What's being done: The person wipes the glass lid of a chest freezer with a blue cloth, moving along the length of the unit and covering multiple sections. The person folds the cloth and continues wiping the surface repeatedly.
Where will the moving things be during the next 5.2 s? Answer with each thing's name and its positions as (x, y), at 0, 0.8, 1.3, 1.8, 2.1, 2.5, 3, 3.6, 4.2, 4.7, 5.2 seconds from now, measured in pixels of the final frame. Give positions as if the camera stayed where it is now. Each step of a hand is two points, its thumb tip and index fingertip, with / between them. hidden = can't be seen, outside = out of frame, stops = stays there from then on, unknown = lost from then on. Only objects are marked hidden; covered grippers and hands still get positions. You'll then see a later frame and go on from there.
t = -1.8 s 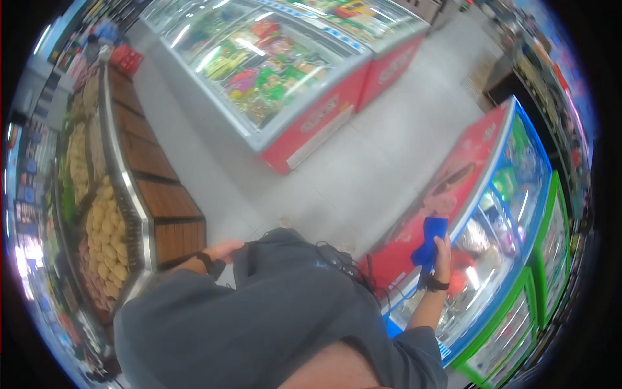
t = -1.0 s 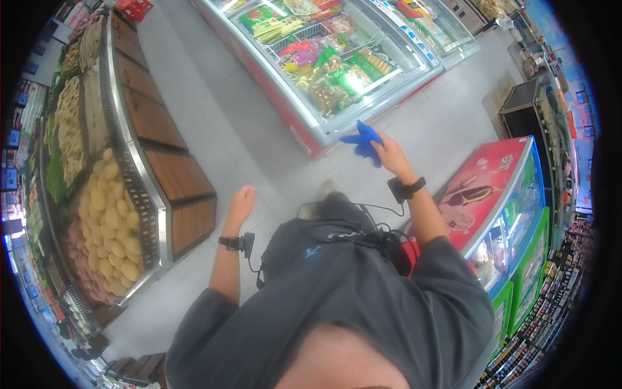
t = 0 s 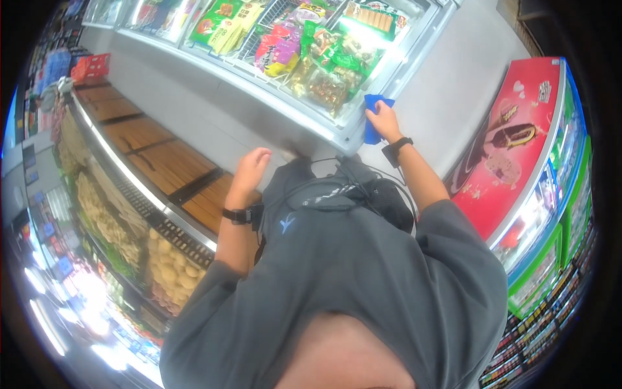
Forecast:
blue cloth: (375, 115) (298, 85) (352, 118) (319, 92) (231, 44) (269, 44) (199, 38) (203, 18) outside (214, 2) outside
left hand: (267, 155)/(268, 153) (200, 115)/(203, 113) (217, 82)/(221, 81) (177, 52)/(174, 41) (172, 46)/(169, 34) (174, 48)/(173, 33) (174, 47)/(173, 34) (172, 49)/(173, 36) (171, 51)/(172, 37) stops
right hand: (366, 111)/(376, 111) (280, 94)/(286, 89) (346, 113)/(355, 116) (299, 95)/(318, 77) (214, 54)/(223, 36) (258, 52)/(269, 35) (188, 48)/(195, 31) (203, 28)/(196, 19) outside (216, 12)/(208, 1) outside

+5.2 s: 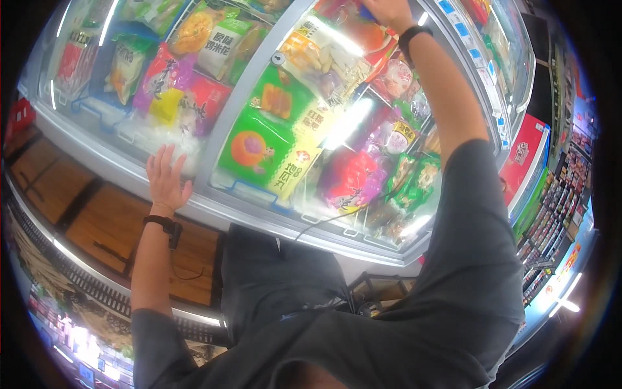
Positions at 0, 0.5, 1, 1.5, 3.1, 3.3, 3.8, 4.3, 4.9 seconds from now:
blue cloth: (366, 10) (315, 178) (400, 42) (311, 215) (320, 168) (369, 179) (398, 211) (375, 204) (395, 233)
left hand: (186, 179)/(181, 154) (185, 179)/(181, 152) (182, 177)/(176, 150) (178, 173)/(173, 146) (156, 156)/(142, 139) stops
right hand: outside (323, 204)/(299, 185) (401, 28)/(414, 4) (301, 231)/(290, 213) (292, 183)/(311, 156) (349, 192)/(371, 175) (382, 208)/(406, 205) (358, 212)/(377, 199) (377, 230)/(403, 230)

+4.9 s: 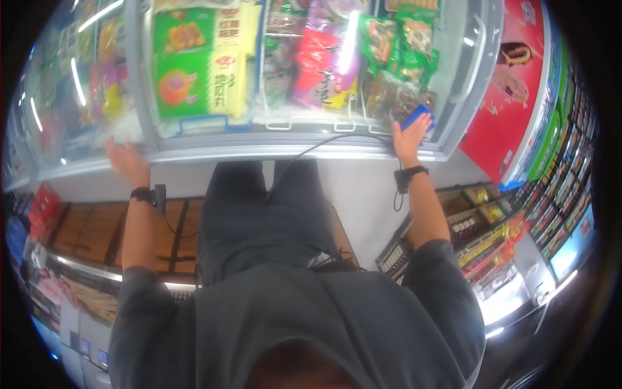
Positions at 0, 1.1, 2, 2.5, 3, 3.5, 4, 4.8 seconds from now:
blue cloth: (417, 120) (180, 126) (180, 126) (180, 126) (180, 126) (180, 126) (180, 126) (173, 126)
left hand: (126, 142)/(110, 137) (142, 130)/(124, 125) (225, 310)/(221, 299) (284, 325)/(270, 331) (336, 329)/(318, 330) (436, 312)/(450, 277) (329, 261)/(335, 226) (168, 160)/(181, 154)
right hand: (392, 122)/(424, 113) (253, 121)/(239, 110) (347, 296)/(345, 267) (374, 300)/(372, 295) (388, 303)/(381, 290) (529, 328)/(532, 312) (241, 82)/(228, 81) (200, 139)/(181, 129)

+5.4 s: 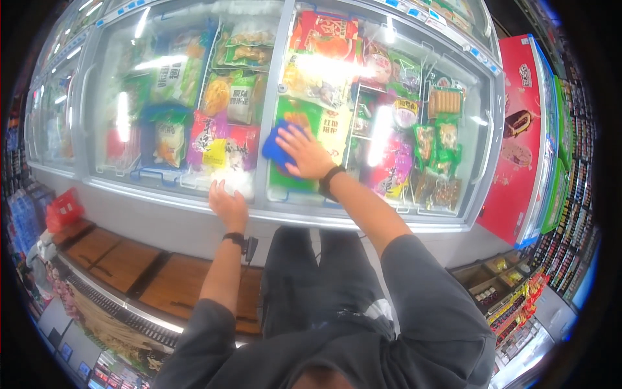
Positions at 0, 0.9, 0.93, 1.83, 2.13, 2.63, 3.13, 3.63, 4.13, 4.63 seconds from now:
blue cloth: (285, 146) (345, 13) (359, 16) (476, 80) (385, 34) (342, 36) (482, 102) (415, 70) (317, 60) (476, 134)
left hand: (235, 192)/(220, 179) (225, 201)/(211, 187) (224, 201)/(210, 187) (217, 199)/(200, 190) (219, 198)/(202, 191) (215, 197)/(200, 188) (212, 195)/(197, 187) (219, 195)/(203, 187) (215, 194)/(200, 185) (213, 191)/(197, 183)
right hand: (287, 166)/(278, 138) (345, 20)/(353, 2) (358, 23)/(366, 6) (472, 78)/(482, 75) (369, 47)/(385, 29) (336, 54)/(346, 32) (476, 100)/(488, 100) (400, 80)/(418, 65) (313, 83)/(322, 56) (475, 135)/(485, 137)

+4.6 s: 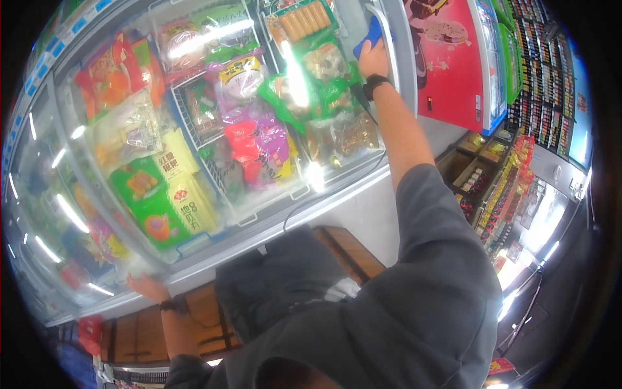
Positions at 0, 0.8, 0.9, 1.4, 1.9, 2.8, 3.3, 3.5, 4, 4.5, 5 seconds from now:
blue cloth: (369, 39) (273, 33) (184, 63) (173, 103) (338, 85) (339, 108) (257, 146) (166, 230) (316, 138) (383, 129) (179, 249)
right hand: (367, 41)/(386, 36) (261, 60)/(275, 31) (184, 96)/(183, 65) (184, 136)/(175, 101) (326, 93)/(346, 77) (329, 126)/(342, 101) (254, 174)/(256, 150) (178, 242)/(161, 227) (311, 159)/(317, 136) (366, 144)/(387, 126) (194, 261)/(175, 252)

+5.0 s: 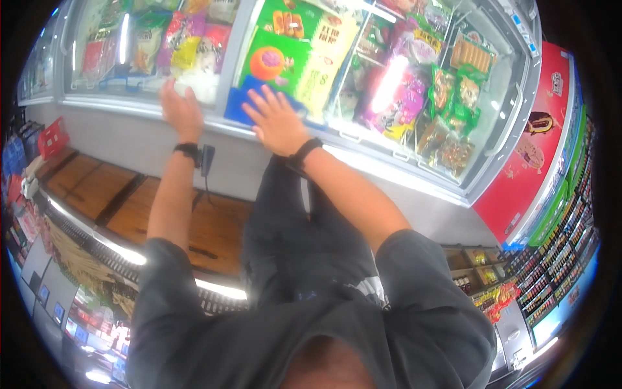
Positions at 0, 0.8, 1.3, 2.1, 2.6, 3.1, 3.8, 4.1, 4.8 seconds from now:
blue cloth: (255, 106) outside outside (521, 56) (513, 73) (514, 86) (492, 148) (502, 126) (476, 168)
left hand: (187, 89)/(171, 80) (202, 102)/(187, 88) (192, 105)/(177, 91) (152, 112)/(137, 118) (157, 107)/(142, 110) (161, 104)/(148, 105) (162, 101)/(148, 102) stops
right hand: (255, 130)/(248, 104) outside outside (511, 52)/(522, 54) (503, 75)/(515, 73) (509, 86)/(517, 90) (490, 144)/(488, 148) (506, 120)/(498, 126) (468, 170)/(478, 168)

